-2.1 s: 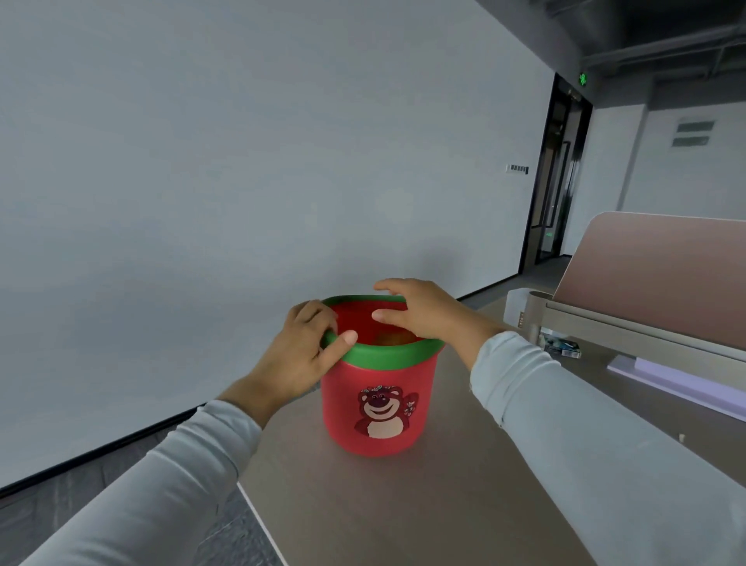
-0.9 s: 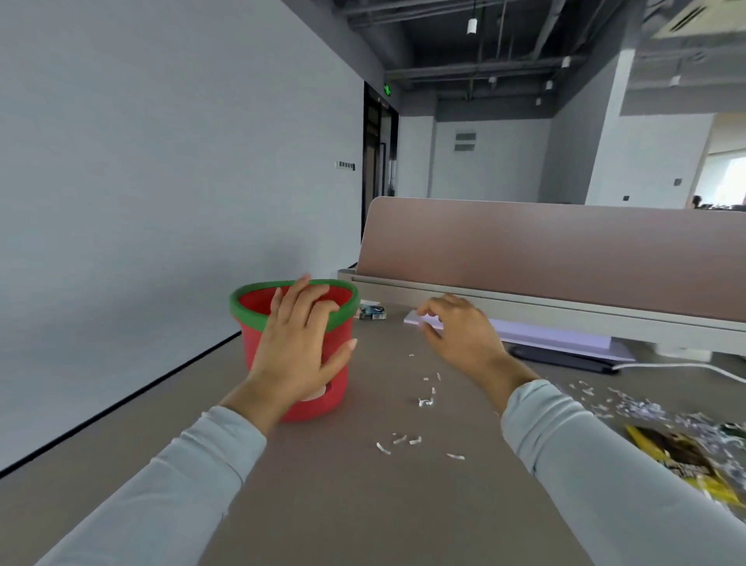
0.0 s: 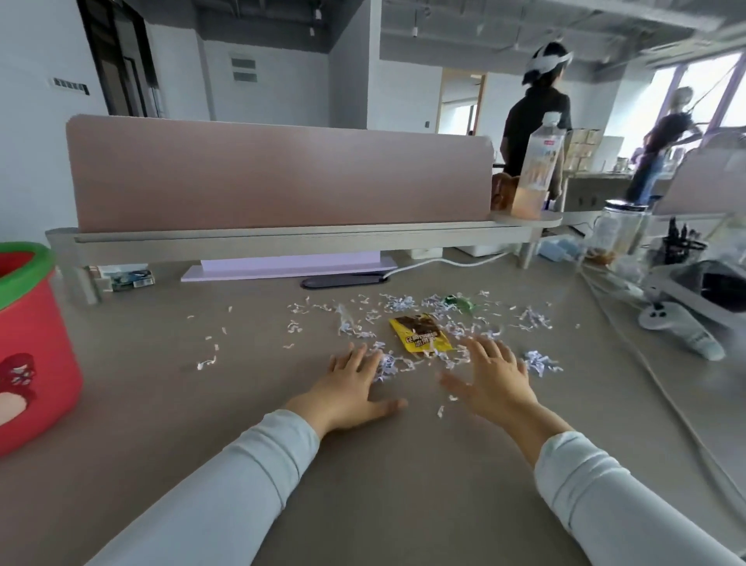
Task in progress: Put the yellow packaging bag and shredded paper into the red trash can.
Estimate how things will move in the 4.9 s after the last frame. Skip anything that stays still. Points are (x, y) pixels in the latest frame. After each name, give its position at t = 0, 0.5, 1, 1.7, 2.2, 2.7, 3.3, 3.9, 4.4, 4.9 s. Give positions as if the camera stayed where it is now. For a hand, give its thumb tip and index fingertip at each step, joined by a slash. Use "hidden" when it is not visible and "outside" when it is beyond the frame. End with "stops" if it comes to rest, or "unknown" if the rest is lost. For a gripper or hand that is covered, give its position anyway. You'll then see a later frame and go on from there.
yellow packaging bag: (421, 334) (421, 334) (426, 341) (413, 340) (414, 343) (394, 321) (111, 198) hidden hidden hidden
handful of shredded paper: (462, 326) (462, 326) (462, 326) (447, 306) (449, 320) (445, 315) (211, 216) (50, 198) outside hidden
left hand: (404, 402)/(378, 347) (428, 364)/(407, 319) (442, 357)/(428, 333) (432, 345)/(412, 323) (427, 343)/(404, 331) (403, 321)/(385, 335) (122, 199)/(112, 232) outside outside outside
right hand: (435, 372)/(462, 333) (456, 353)/(483, 318) (444, 382)/(479, 324) (432, 323)/(445, 289) (438, 325)/(445, 320) (436, 311)/(445, 320) (197, 212)/(221, 229) (24, 188)/(64, 205) outside outside

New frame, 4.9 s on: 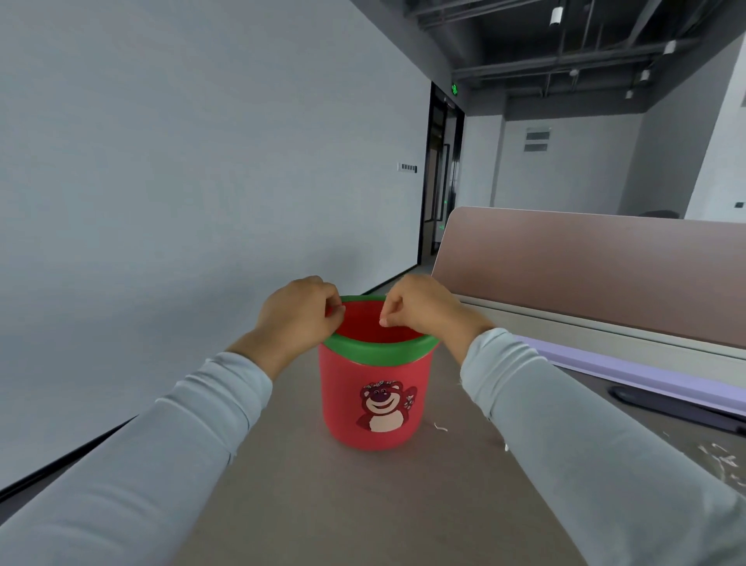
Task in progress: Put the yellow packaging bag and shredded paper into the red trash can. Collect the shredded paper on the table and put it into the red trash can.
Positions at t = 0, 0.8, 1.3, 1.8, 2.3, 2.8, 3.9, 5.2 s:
left hand: (342, 301)/(339, 307) (489, 450)/(472, 403) (615, 482)/(572, 424) outside outside outside outside (665, 464)/(630, 417)
right hand: (381, 320)/(381, 318) (562, 437)/(555, 411) (707, 504)/(699, 471) outside outside outside outside outside

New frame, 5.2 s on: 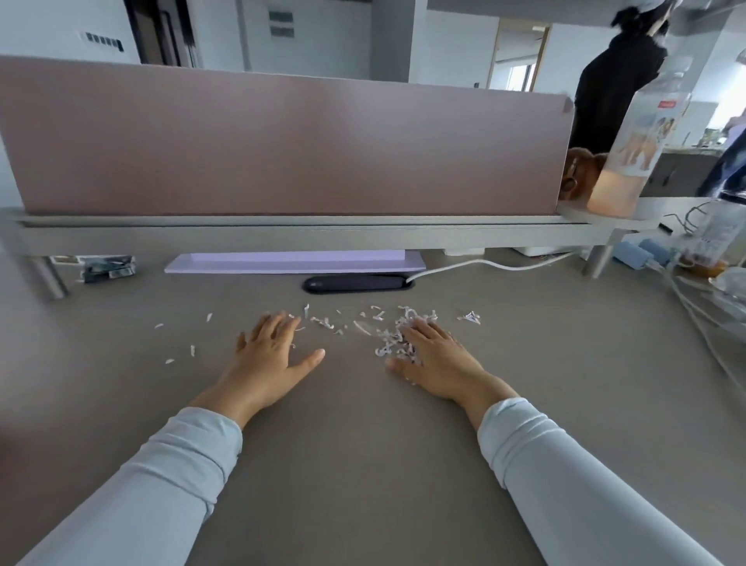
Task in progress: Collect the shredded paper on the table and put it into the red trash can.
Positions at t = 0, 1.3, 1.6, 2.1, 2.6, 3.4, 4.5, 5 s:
pile of shredded paper: (400, 337) (384, 334) (384, 333) (395, 346) (398, 347) (400, 336) (333, 320) outside
left hand: (318, 348)/(297, 311) (284, 334)/(269, 304) (314, 342)/(293, 310) (357, 380)/(334, 314) (400, 372)/(374, 310) (397, 370)/(391, 302) (279, 317)/(258, 338) outside
right hand: (386, 358)/(400, 321) (368, 349)/(380, 321) (369, 350)/(380, 321) (430, 346)/(436, 315) (418, 399)/(468, 337) (396, 365)/(400, 310) (336, 308)/(355, 331) outside

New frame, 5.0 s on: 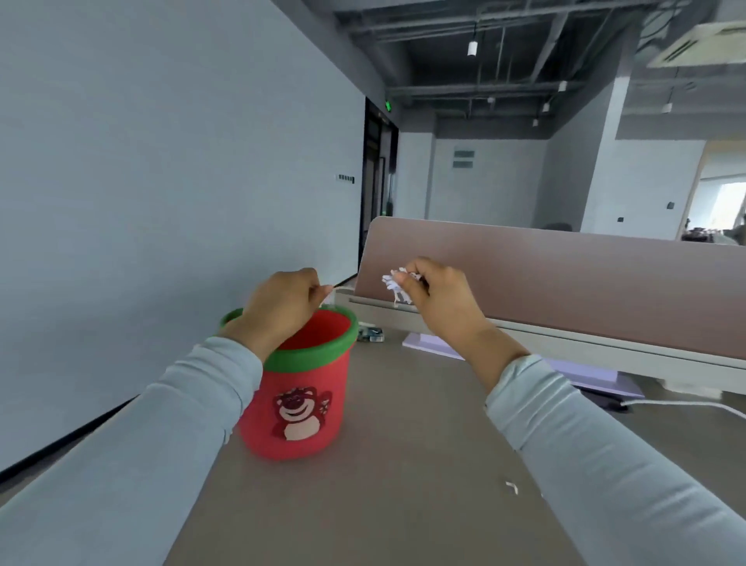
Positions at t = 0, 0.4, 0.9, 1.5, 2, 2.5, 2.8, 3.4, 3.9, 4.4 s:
pile of shredded paper: (397, 286) (340, 287) (296, 303) hidden hidden hidden hidden hidden hidden hidden
small bunch of paper shreds: (615, 459) (615, 459) (615, 459) (615, 459) (615, 459) (615, 459) (615, 459) (615, 459) (611, 467) (601, 468)
left hand: (330, 282)/(313, 293) (306, 309)/(308, 316) (263, 276)/(254, 295) (293, 287)/(290, 296) (380, 418)/(382, 416) (349, 463)/(331, 425) (420, 469)/(399, 433) (581, 476)/(561, 436) (570, 418)/(561, 391) (553, 439)/(572, 422)
right hand: (397, 271)/(405, 285) (331, 271)/(343, 281) (284, 290)/(293, 298) (316, 302)/(321, 306) (405, 385)/(429, 407) (425, 439)/(424, 440) (461, 444)/(459, 444) (652, 484)/(665, 468) (612, 431)/(616, 410) (598, 449)/(573, 432)

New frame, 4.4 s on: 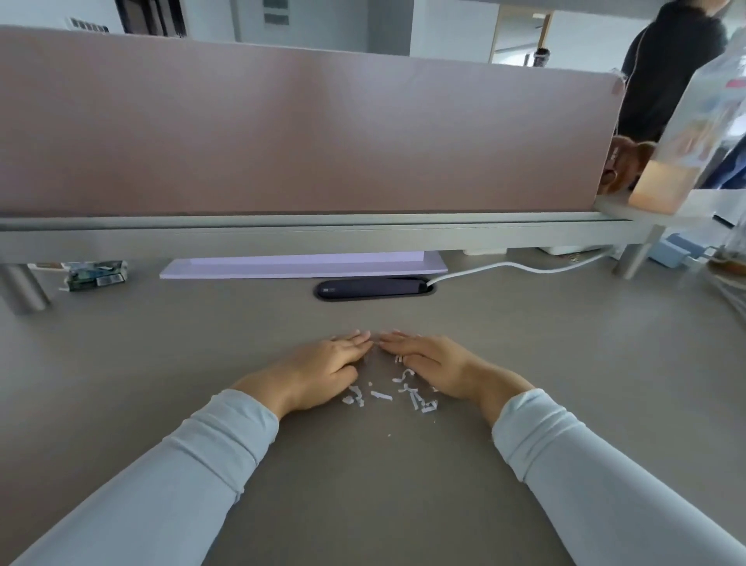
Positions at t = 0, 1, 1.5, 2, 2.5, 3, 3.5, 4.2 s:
small bunch of paper shreds: (400, 389) (408, 419) (403, 402) (392, 404) (320, 367) outside hidden hidden
left hand: (354, 361)/(376, 330) (348, 439)/(369, 382) (383, 407)/(364, 388) (384, 397)/(370, 392) (275, 362)/(253, 382) outside outside outside
right hand: (403, 355)/(378, 340) (447, 400)/(425, 356) (388, 415)/(398, 370) (395, 394)/(409, 388) (324, 353)/(352, 371) outside outside (54, 283)/(39, 271)

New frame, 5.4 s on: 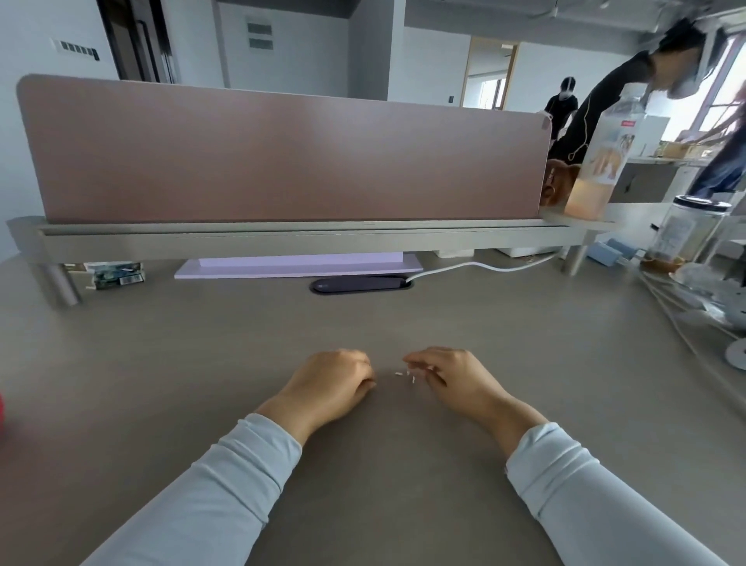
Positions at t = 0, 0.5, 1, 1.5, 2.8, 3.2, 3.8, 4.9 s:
left hand: (375, 376)/(372, 375) (373, 368)/(367, 365) (367, 370)/(366, 371) (383, 381)/(381, 376) (305, 366)/(308, 373) (304, 370)/(304, 375) (309, 372)/(308, 374) (291, 361)/(291, 367)
right hand: (427, 368)/(404, 359) (400, 374)/(396, 371) (407, 367)/(400, 370) (412, 370)/(409, 371) (374, 365)/(366, 372) (365, 369)/(364, 373) (369, 369)/(366, 374) (381, 343)/(376, 350)

